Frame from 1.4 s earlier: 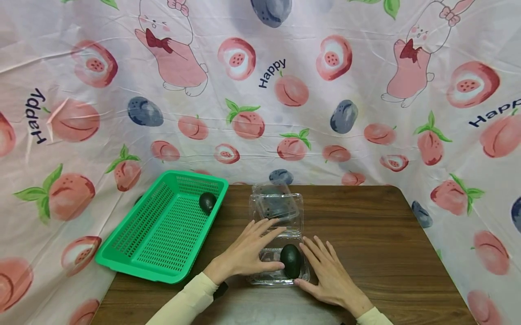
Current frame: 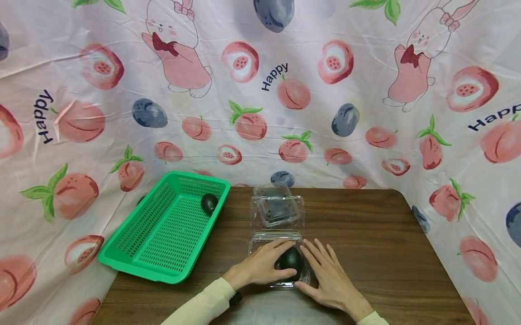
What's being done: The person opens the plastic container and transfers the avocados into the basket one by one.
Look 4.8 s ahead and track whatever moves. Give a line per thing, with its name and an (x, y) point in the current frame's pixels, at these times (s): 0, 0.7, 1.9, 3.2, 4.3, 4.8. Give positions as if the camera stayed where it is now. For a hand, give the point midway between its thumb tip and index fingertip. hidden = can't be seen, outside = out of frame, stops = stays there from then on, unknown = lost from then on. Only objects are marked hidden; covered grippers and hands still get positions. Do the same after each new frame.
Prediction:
dark green avocado: (291, 263) (291, 262) (290, 263) (284, 259) (269, 244) (259, 235)
left hand: (287, 255) (288, 256) (287, 258) (281, 253) (265, 238) (254, 229)

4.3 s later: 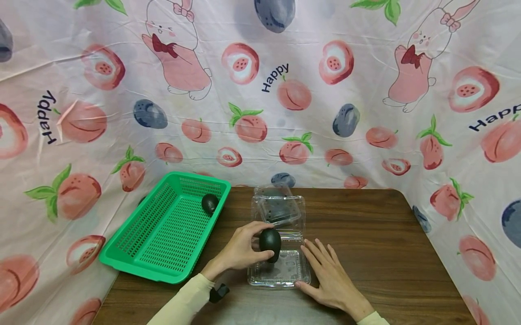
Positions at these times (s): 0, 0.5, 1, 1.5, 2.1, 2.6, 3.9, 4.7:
dark green avocado: (270, 245) (260, 236) (250, 231) (241, 226) (228, 216) (219, 207) (200, 195) (192, 197)
left hand: (266, 238) (254, 229) (245, 224) (236, 219) (223, 210) (214, 202) (194, 190) (187, 190)

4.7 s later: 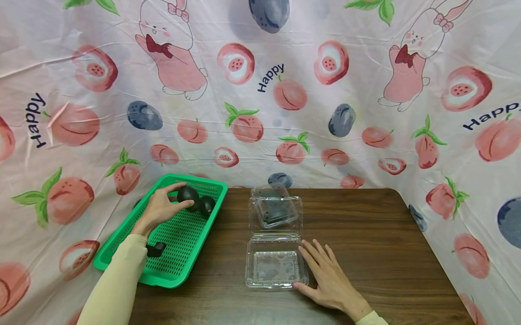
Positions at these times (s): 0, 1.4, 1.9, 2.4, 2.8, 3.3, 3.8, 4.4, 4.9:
left hand: (182, 192) (178, 197) (179, 198) (180, 200) (180, 199) (182, 197) (184, 194) (187, 189) (194, 191)

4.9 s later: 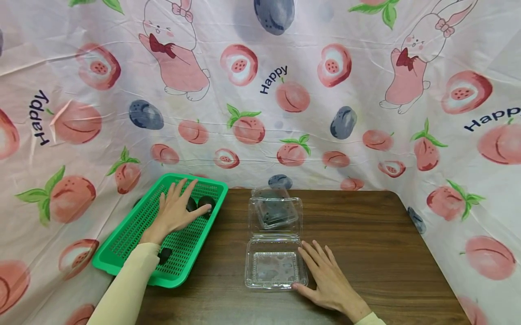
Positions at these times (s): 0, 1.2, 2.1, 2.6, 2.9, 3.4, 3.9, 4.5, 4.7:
clear plastic clamshell container: (275, 244) (275, 244) (275, 244) (275, 244) (274, 243) (280, 243) (289, 242) (304, 238) (311, 237)
left hand: (195, 192) (231, 222) (244, 254) (245, 260) unknown
right hand: (287, 265) (284, 261) (283, 262) (283, 262) (284, 262) (290, 263) (300, 261) (316, 256) (321, 254)

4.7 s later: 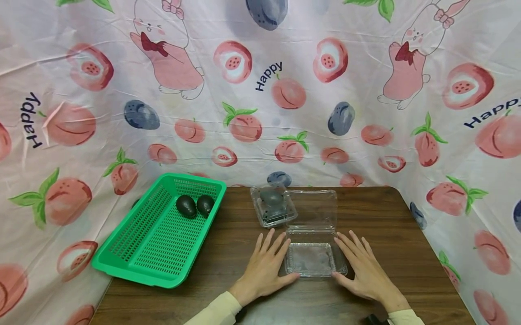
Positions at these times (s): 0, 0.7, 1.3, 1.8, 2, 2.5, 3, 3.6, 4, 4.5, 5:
clear plastic clamshell container: (312, 237) (328, 231) (340, 226) (350, 223) (353, 222) (357, 220) (357, 219) (356, 215) stops
left hand: (285, 255) (303, 245) (316, 239) (326, 233) (329, 232) (334, 229) (335, 227) (336, 224) unknown
right hand: (323, 253) (338, 246) (352, 241) (362, 236) (365, 234) (368, 232) (365, 228) (369, 222) (370, 217) (362, 213) (339, 212)

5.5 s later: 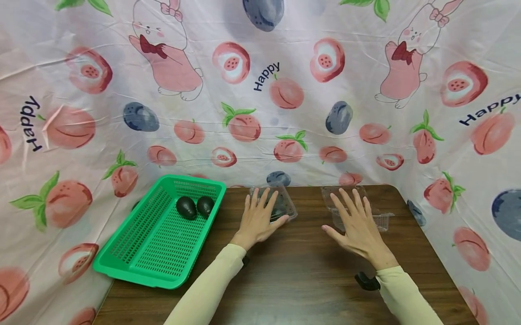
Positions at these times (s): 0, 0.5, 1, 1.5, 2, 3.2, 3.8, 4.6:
clear plastic clamshell pack with avocado: (275, 204) (275, 204) (275, 204) (274, 205) (275, 207) (277, 219) (280, 227) (281, 239)
left hand: (273, 203) (261, 195) (259, 191) stops
right hand: (317, 209) (297, 211) (279, 214) (273, 212) (272, 214) (279, 224) (282, 229) (282, 239)

